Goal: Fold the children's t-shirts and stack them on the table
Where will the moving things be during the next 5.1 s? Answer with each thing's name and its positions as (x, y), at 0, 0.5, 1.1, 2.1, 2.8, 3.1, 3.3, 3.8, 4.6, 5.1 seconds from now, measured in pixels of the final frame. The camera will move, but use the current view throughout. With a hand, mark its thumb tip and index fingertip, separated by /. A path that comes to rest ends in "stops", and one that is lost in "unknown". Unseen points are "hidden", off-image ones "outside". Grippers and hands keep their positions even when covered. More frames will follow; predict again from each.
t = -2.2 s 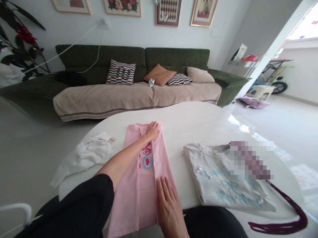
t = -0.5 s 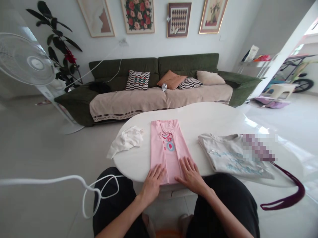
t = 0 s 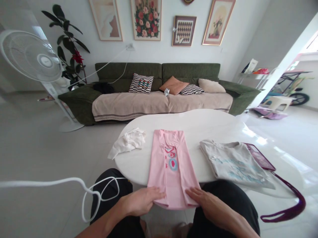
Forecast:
pink child's t-shirt: (172, 167) (172, 166) (173, 165) (174, 152) (169, 165) (171, 164) (172, 165) (198, 153) (238, 161) (237, 161)
left hand: (151, 203)/(168, 197) (158, 147)/(159, 147) (157, 145)/(156, 144) (181, 178)/(183, 173) (162, 157)/(159, 149) (152, 161)/(152, 154) (155, 164)/(154, 155) (181, 149)/(174, 138) (214, 159)/(205, 149) (141, 141)/(135, 135)
right hand: (207, 207)/(185, 193) (185, 148)/(186, 151) (186, 146)/(186, 147) (188, 159)/(186, 157) (175, 168)/(175, 157) (190, 166)/(191, 163) (189, 165)/(191, 164) (216, 152)/(214, 149) (247, 156)/(252, 150) (220, 158)/(219, 155)

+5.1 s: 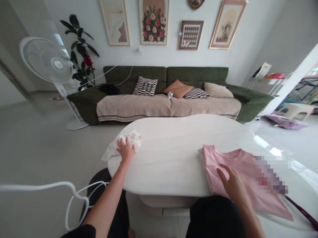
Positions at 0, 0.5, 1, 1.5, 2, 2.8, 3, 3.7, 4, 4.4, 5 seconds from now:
white t-shirt with pink print: (123, 144) (168, 167) (161, 162) (158, 163) (151, 119) (160, 148) (158, 149) (163, 152) (163, 154) (162, 154) (160, 159)
left hand: (135, 145)/(130, 138) (161, 171)/(170, 168) (162, 141)/(170, 140) (101, 116)/(104, 109) (103, 99)/(109, 93) (147, 162)/(148, 155) (153, 175)/(152, 166) (145, 174)/(148, 164) (136, 169)/(138, 163) (134, 171)/(136, 164) (127, 166)/(127, 163)
right hand: (218, 171)/(218, 166) (180, 174)/(177, 162) (170, 179)/(177, 160) (227, 166)/(224, 158) unknown

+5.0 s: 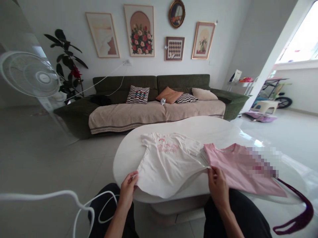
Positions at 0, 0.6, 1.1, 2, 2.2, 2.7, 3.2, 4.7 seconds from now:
white t-shirt with pink print: (168, 163) (172, 167) (175, 127) (170, 153) (170, 155) (170, 156) (171, 166) (157, 163)
left hand: (138, 176)/(137, 173) (129, 165)/(125, 163) (120, 131)/(116, 125) (173, 186)/(174, 188) (172, 190)/(172, 182) (166, 173)/(173, 177) (147, 146)/(151, 148) (119, 108)/(125, 106)
right hand: (210, 172)/(208, 170) (233, 177)/(232, 171) (242, 130)/(238, 120) (174, 188)/(166, 182) (174, 193)/(166, 189) (172, 196)/(176, 180) (191, 175)/(189, 176) (207, 106)/(211, 107)

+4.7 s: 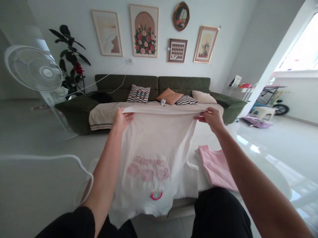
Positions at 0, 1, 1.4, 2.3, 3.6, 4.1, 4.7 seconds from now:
white t-shirt with pink print: (153, 160) (149, 161) (152, 160) (158, 166) (159, 140) (165, 157) (163, 128)
right hand: (202, 110)/(205, 112) (162, 141)/(160, 141) (159, 135)/(156, 137) (175, 135)/(170, 136) (233, 111)/(232, 108) (203, 110)/(205, 110) (201, 140)/(201, 138)

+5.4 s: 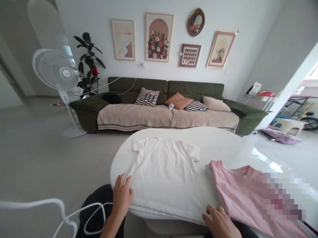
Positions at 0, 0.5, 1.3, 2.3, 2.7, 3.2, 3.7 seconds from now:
left hand: (127, 187)/(131, 177) (152, 185)/(151, 172) (154, 187)/(150, 172) (148, 185)/(150, 174) (131, 189)/(130, 178) unknown
right hand: (205, 213)/(204, 214) (172, 183)/(175, 173) (184, 148)/(186, 145) (137, 142)/(139, 141) (160, 139)/(160, 140) (165, 139)/(165, 140) (170, 145)/(170, 143)

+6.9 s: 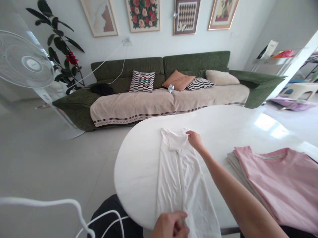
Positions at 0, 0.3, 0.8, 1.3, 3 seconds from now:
white t-shirt with pink print: (183, 180) (184, 179) (183, 173) (181, 171) (184, 186)
right hand: (190, 136)/(186, 134) (192, 138)/(192, 140) (189, 133)/(188, 132) (182, 130)/(181, 128) outside/(200, 226)

